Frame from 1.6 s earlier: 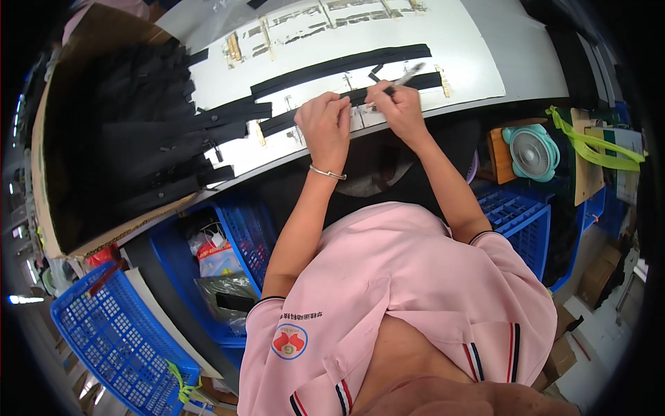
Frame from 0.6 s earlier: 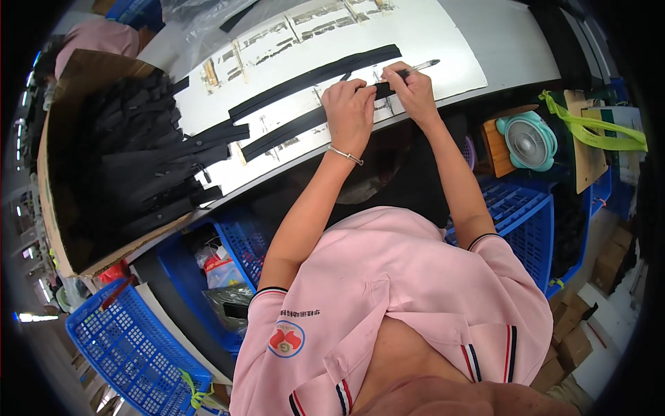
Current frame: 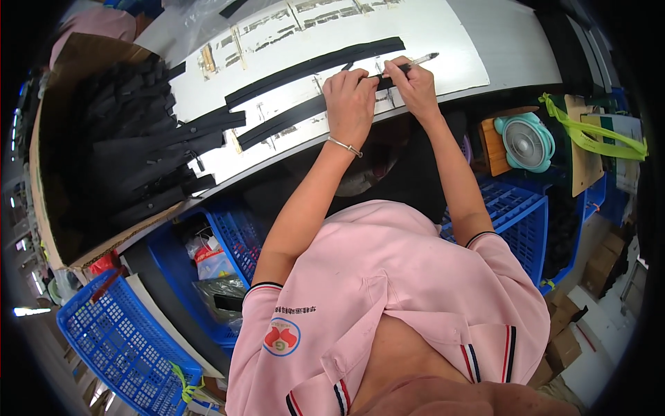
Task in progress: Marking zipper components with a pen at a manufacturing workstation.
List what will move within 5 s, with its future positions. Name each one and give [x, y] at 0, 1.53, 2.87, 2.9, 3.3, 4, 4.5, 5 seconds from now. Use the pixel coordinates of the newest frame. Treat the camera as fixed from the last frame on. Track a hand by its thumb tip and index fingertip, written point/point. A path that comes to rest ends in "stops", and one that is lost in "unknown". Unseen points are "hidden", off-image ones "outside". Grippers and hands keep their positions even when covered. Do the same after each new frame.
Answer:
pen with black grip: [409, 66] [429, 65] [425, 122] [425, 120] [377, 117] [297, 101] [296, 102] [348, 81]
black zipper: [321, 104] [311, 59] stops
black zipper: hidden [183, 138] [324, 101] [325, 101] [322, 102] [318, 104] stops
left hand: [374, 88]/[375, 82] [207, 133]/[207, 118] [304, 143]/[265, 123] [300, 144]/[260, 124] stops
right hand: [385, 65]/[385, 71] [401, 61]/[395, 66] [410, 96]/[413, 76] [411, 95]/[413, 75] [341, 98]/[334, 89] [276, 113]/[278, 110] [275, 121]/[279, 120] [316, 91]/[316, 95]

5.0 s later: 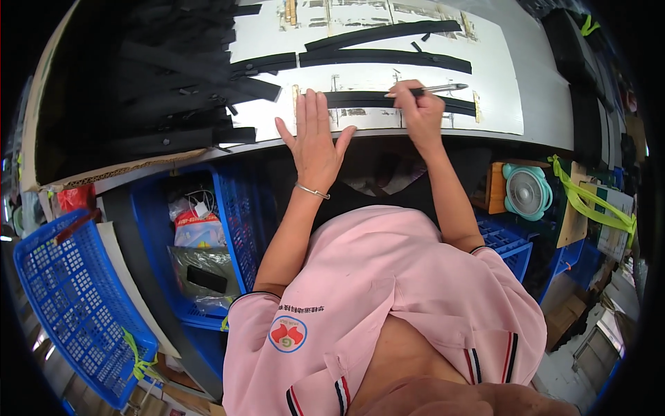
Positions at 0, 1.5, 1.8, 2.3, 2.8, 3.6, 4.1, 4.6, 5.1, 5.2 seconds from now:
pen with black grip: [426, 90] [419, 91] [468, 96] [474, 96] [472, 97] [489, 110] [486, 108] [484, 104] [429, 138] [447, 136]
black zipper: [388, 99] [390, 100] [389, 99] [388, 100] [386, 99] [389, 87] [382, 54] stops
black zipper: hidden hidden hidden hidden hidden hidden hidden [246, 85] [360, 89] [378, 88]
left hand: [352, 129]/[320, 97] [389, 106]/[388, 100] [386, 106]/[385, 103] [430, 108]/[431, 103] [434, 107]/[436, 103] [427, 109]/[429, 87] [304, 97]/[318, 73] [312, 82]/[316, 75] [415, 94]/[420, 86] [399, 92]/[404, 86]
right hand: [394, 86]/[389, 90] [401, 93]/[401, 98] [443, 91]/[435, 96] [455, 90]/[449, 92] [454, 92]/[448, 96] [468, 98]/[460, 100] [466, 96]/[459, 96] [465, 92]/[459, 91] [438, 112]/[444, 99] [451, 114]/[461, 99]

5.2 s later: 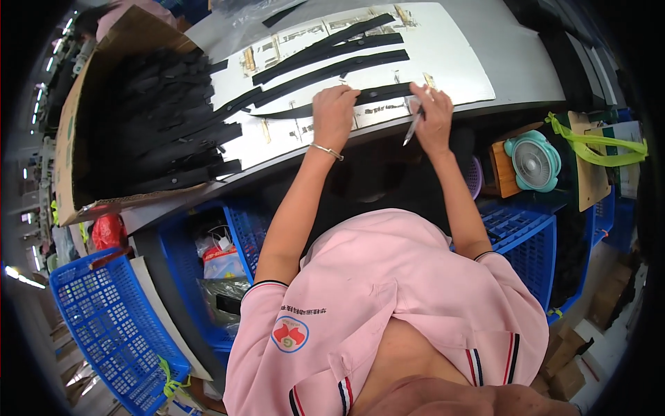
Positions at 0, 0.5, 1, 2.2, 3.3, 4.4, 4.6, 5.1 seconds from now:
pen with black grip: [414, 125] [418, 125] [423, 116] [323, 99] [379, 82] [369, 88] [366, 89] [431, 72]
left hand: [354, 99]/[357, 93] [330, 126]/[314, 108] [312, 133]/[285, 118] [317, 136]/[296, 120] [314, 139]/[293, 121] [348, 111]/[346, 107] stops
right hand: [412, 103]/[413, 86] [418, 105]/[425, 96] [420, 98]/[423, 84] [303, 107]/[307, 108] [358, 85]/[357, 89] [352, 95]/[357, 102] [350, 96]/[356, 102] [411, 72]/[407, 80]

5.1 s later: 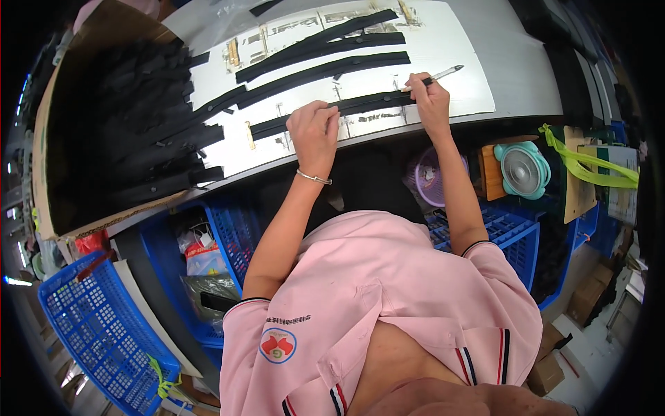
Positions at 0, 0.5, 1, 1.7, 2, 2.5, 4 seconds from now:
pen with black grip: [432, 78] [421, 79] [420, 83] [445, 86] [445, 89] [440, 90] [393, 113]
black zipper: [338, 107] [333, 109] [334, 109] [335, 78] [336, 78] [336, 77] [336, 72]
black zipper: [197, 115] [197, 115] [197, 115] [197, 115] [190, 117] [250, 92] [329, 109]
left hand: [336, 115]/[334, 112] [391, 102]/[390, 97] [391, 103]/[391, 98] [368, 83]/[366, 70] [243, 100]/[242, 81] [271, 104]/[269, 98] [303, 143]/[274, 123]
right hand: [411, 76]/[406, 83] [401, 79]/[399, 84] [401, 86]/[400, 92] [420, 78]/[412, 82] [419, 77]/[412, 73] [416, 76]/[410, 71] [354, 96]/[349, 87]

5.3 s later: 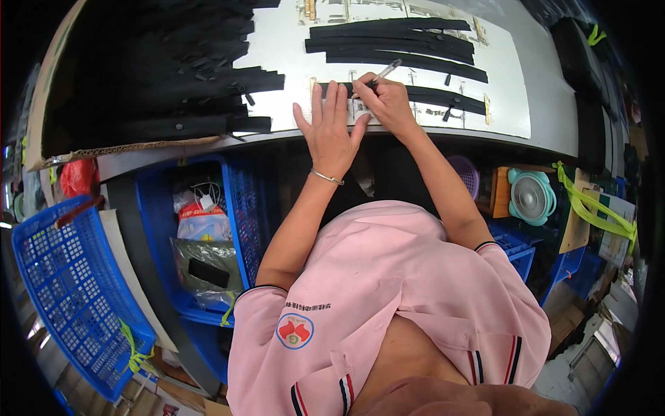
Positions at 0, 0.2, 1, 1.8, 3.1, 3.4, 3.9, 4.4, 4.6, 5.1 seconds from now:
pen with black grip: [376, 79] [403, 79] [437, 82] [439, 87] [477, 93] [478, 96] [476, 94] [499, 106] [496, 103] [480, 90]
black zipper: [403, 93] [403, 93] [408, 94] [407, 94] [405, 93] [406, 94] [400, 93] [403, 61] [402, 60] [404, 55]
left hand: [364, 118]/[342, 90] [364, 118]/[342, 90] [409, 118]/[403, 92] [404, 115]/[401, 96] [448, 104]/[450, 99] [447, 104]/[449, 99] [448, 104]/[449, 98] [441, 90]/[439, 70] [414, 77]/[416, 61] [232, 93]/[234, 76]
right hand: [356, 85]/[357, 91] [380, 81]/[376, 86] [418, 78]/[415, 83] [420, 87]/[415, 92] [463, 86]/[459, 90] [463, 92]/[459, 97] [460, 92]/[456, 98] [481, 94]/[474, 95] [477, 92]/[470, 93] [465, 83]/[458, 84]

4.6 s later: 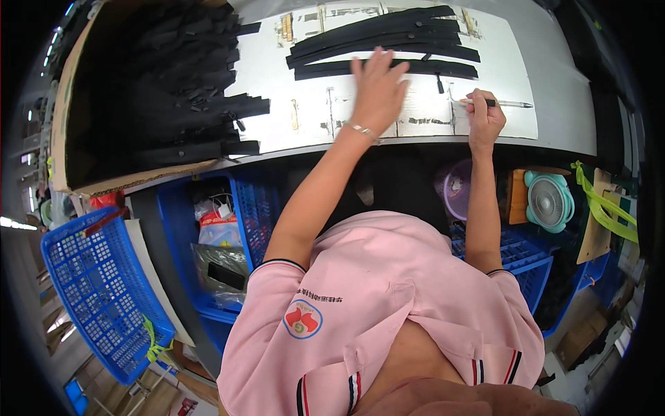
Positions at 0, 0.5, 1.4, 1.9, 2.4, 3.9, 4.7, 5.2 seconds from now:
pen with black grip: [497, 103] [478, 90] [461, 83] [435, 142] [475, 150] [365, 88] [418, 88] [433, 84]
black zipper: hidden hidden [346, 104] [360, 104] [388, 101] stops
left hand: [402, 84]/[403, 65] [231, 115]/[231, 98] [393, 109]/[391, 97] [391, 130]/[385, 97] [348, 132]/[332, 107] unknown
right hand: [474, 92]/[468, 93] [459, 83]/[453, 85] [454, 75]/[454, 75] [427, 123]/[435, 110] [469, 120]/[474, 108] [338, 91]/[342, 95] [389, 86]/[383, 92] [409, 82]/[406, 93]

